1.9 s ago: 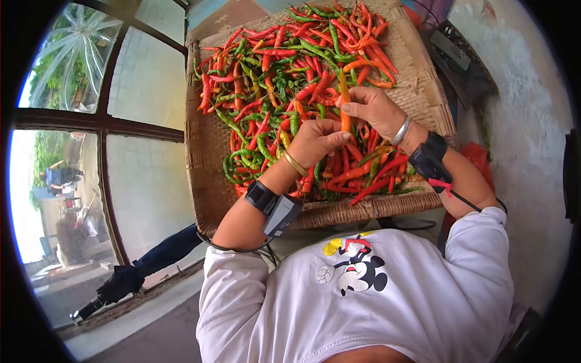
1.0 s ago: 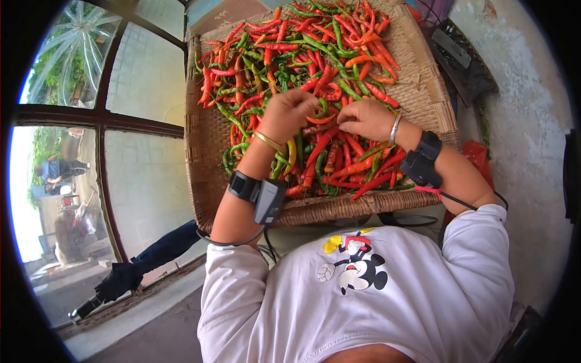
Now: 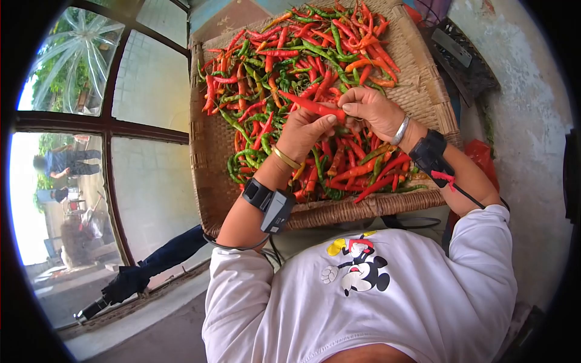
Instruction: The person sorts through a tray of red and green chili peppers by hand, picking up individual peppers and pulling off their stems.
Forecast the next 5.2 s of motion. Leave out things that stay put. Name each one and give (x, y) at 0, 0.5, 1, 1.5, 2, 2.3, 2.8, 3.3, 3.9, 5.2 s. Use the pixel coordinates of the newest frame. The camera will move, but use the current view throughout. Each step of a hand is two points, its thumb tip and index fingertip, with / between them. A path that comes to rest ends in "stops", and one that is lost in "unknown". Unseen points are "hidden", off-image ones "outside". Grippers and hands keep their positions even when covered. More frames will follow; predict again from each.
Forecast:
straight red chili pepper: (313, 106) (283, 73) (279, 55) (279, 55) (279, 55) (279, 55) (279, 55) (279, 55) hidden hidden
curved orange-red chili pepper: hidden (319, 124) (318, 110) (316, 93) (299, 102) (313, 97) (267, 50) (267, 50) hidden hidden
left hand: (331, 115)/(334, 109) (298, 89)/(304, 90) (317, 130)/(320, 123) (314, 101)/(320, 103) (280, 87)/(294, 87) (316, 101)/(323, 101) (288, 78)/(289, 72) (337, 117)/(337, 110) (262, 70)/(274, 71) (346, 132)/(348, 130)
right hand: (346, 107)/(341, 106) (352, 95)/(347, 94) (347, 133)/(343, 125) (340, 120)/(335, 107) (335, 126)/(330, 124) (336, 128)/(339, 131) (341, 116)/(337, 113) (340, 108)/(336, 104) (352, 96)/(348, 102) (348, 130)/(351, 131)

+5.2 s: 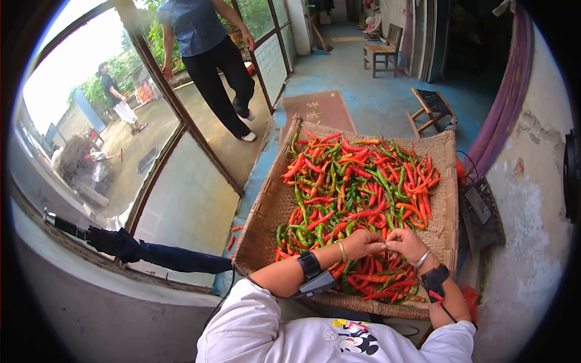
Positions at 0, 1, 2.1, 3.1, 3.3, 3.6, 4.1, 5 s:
slender green chili pepper: hidden hidden hidden (388, 236) (389, 239) (406, 198) hidden hidden
left hand: (384, 248)/(384, 247) (379, 226)/(383, 233) (378, 242)/(380, 240) (383, 243)/(382, 250) (383, 243)/(383, 251) (383, 253)/(381, 257) (376, 262)/(374, 258) (384, 257)/(385, 250)
right hand: (385, 247)/(386, 248) (377, 244)/(373, 246) (379, 264)/(378, 252) (397, 233)/(390, 232) (399, 236)/(391, 233) (413, 210)/(407, 201) (383, 271)/(384, 261) (403, 225)/(397, 226)

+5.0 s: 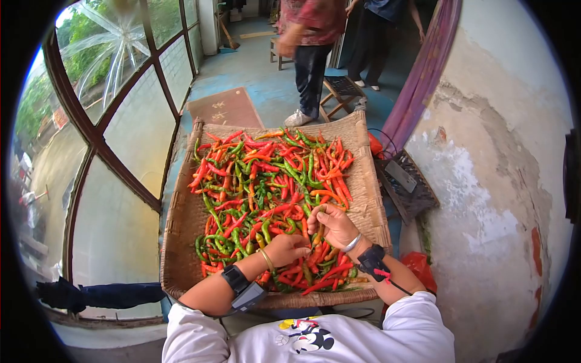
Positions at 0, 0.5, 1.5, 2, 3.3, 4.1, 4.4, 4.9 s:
green-orange chili pepper: (319, 229) (310, 232) (305, 180) hidden hidden hidden hidden hidden
left hand: (309, 249)/(308, 241) (311, 246)/(309, 250) (297, 228)/(297, 219) (301, 233)/(303, 230) (309, 245)/(311, 240) (305, 248)/(302, 247) (301, 240)/(300, 236) (302, 241)/(300, 237)
right hand: (319, 214)/(313, 216) (307, 222)/(301, 221) (333, 184)/(321, 189) (309, 265)/(305, 258) (315, 224)/(315, 228) (309, 279)/(308, 271) (293, 272)/(291, 262) (295, 263)/(291, 259)

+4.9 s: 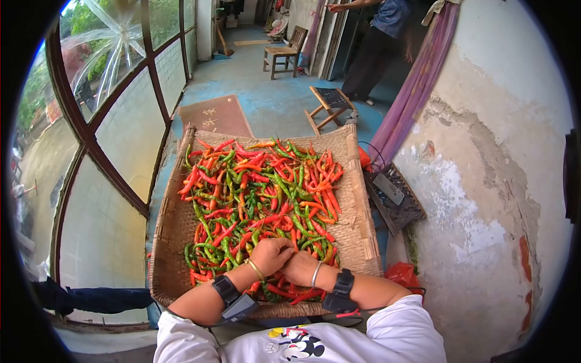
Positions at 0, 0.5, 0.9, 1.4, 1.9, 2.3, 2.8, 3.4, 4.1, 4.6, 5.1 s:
thick orange-red chili pepper: hidden (306, 235) (309, 234) (310, 237) (309, 232) (317, 185) hidden hidden hidden hidden hidden
tapered orange-red chili pepper: hidden hidden hidden hidden hidden hidden hidden hidden (309, 255) (310, 250) (298, 255)
left hand: (292, 251)/(291, 248) (299, 255)/(300, 250) (302, 258)/(301, 256) (303, 264)/(304, 256) (296, 250)/(296, 233) (285, 237)/(287, 226) (293, 258)/(295, 252) (294, 261)/(292, 257) (301, 257)/(302, 253) (301, 260)/(300, 258) (298, 261)/(297, 261)
right hand: (285, 273)/(281, 269) (307, 229)/(302, 229) (307, 227)/(301, 231) (318, 216)/(304, 226) (313, 220)/(312, 231) (314, 208)/(305, 206) (302, 283)/(303, 274) (311, 284)/(308, 273) (311, 251)/(309, 251) (309, 238)/(309, 244) (301, 252)/(302, 255)

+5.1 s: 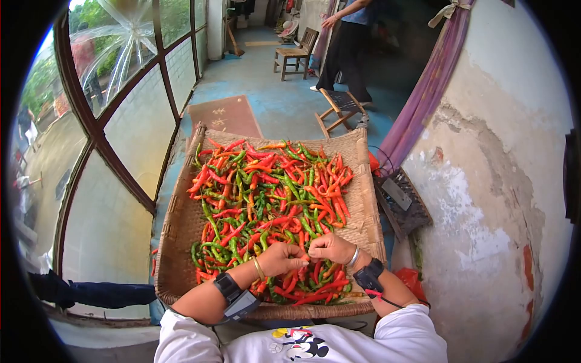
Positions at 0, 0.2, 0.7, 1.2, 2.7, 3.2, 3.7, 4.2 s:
tapered orange-red chili pepper: (306, 258) (307, 250) (319, 173) hidden hidden hidden hidden hidden
plump red chili pepper: hidden hidden (287, 240) (293, 271) hidden hidden hidden hidden
wrinkled green chili pepper: hidden hidden hidden hidden (311, 244) (312, 236) (298, 230) (314, 220)
left hand: (306, 263)/(305, 263) (306, 254)/(307, 253) (280, 222)/(284, 219) (306, 255)/(303, 257) (300, 253)/(302, 240) (306, 252)/(304, 256) (302, 246)/(298, 251) (304, 255)/(299, 252)
right hand: (309, 254)/(311, 258) (316, 238)/(314, 250) (334, 205)/(321, 208) (303, 241)/(303, 244) (323, 241)/(322, 245) (332, 217)/(325, 222) (310, 240)/(301, 238) (314, 233)/(318, 236)

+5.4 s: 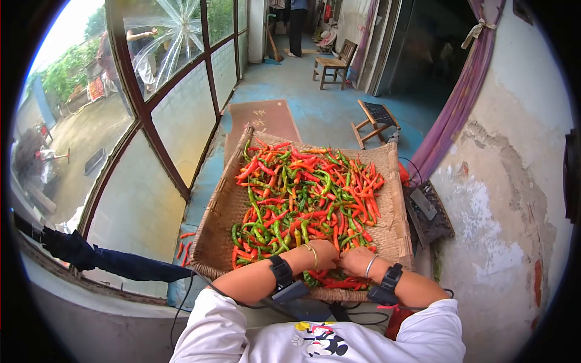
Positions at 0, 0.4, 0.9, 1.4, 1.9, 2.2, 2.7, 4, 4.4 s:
long thin red chili pepper: hidden hidden (351, 247) (342, 240) (339, 232) hidden hidden hidden hidden
left hand: (332, 268)/(329, 263) (338, 240)/(337, 238) (345, 249)/(344, 250) (339, 246)/(338, 247) (322, 218)/(328, 224) (324, 223)/(325, 227) (341, 245)/(338, 245) (342, 253)/(342, 243) (341, 244)/(336, 235)
right hand: (344, 269)/(340, 263) (340, 256)/(343, 253) (354, 226)/(349, 233) (352, 226)/(339, 235) (357, 216)/(354, 220) (338, 236)/(341, 238) (344, 233)/(347, 242) (367, 215)/(362, 221) (359, 222)/(354, 223)

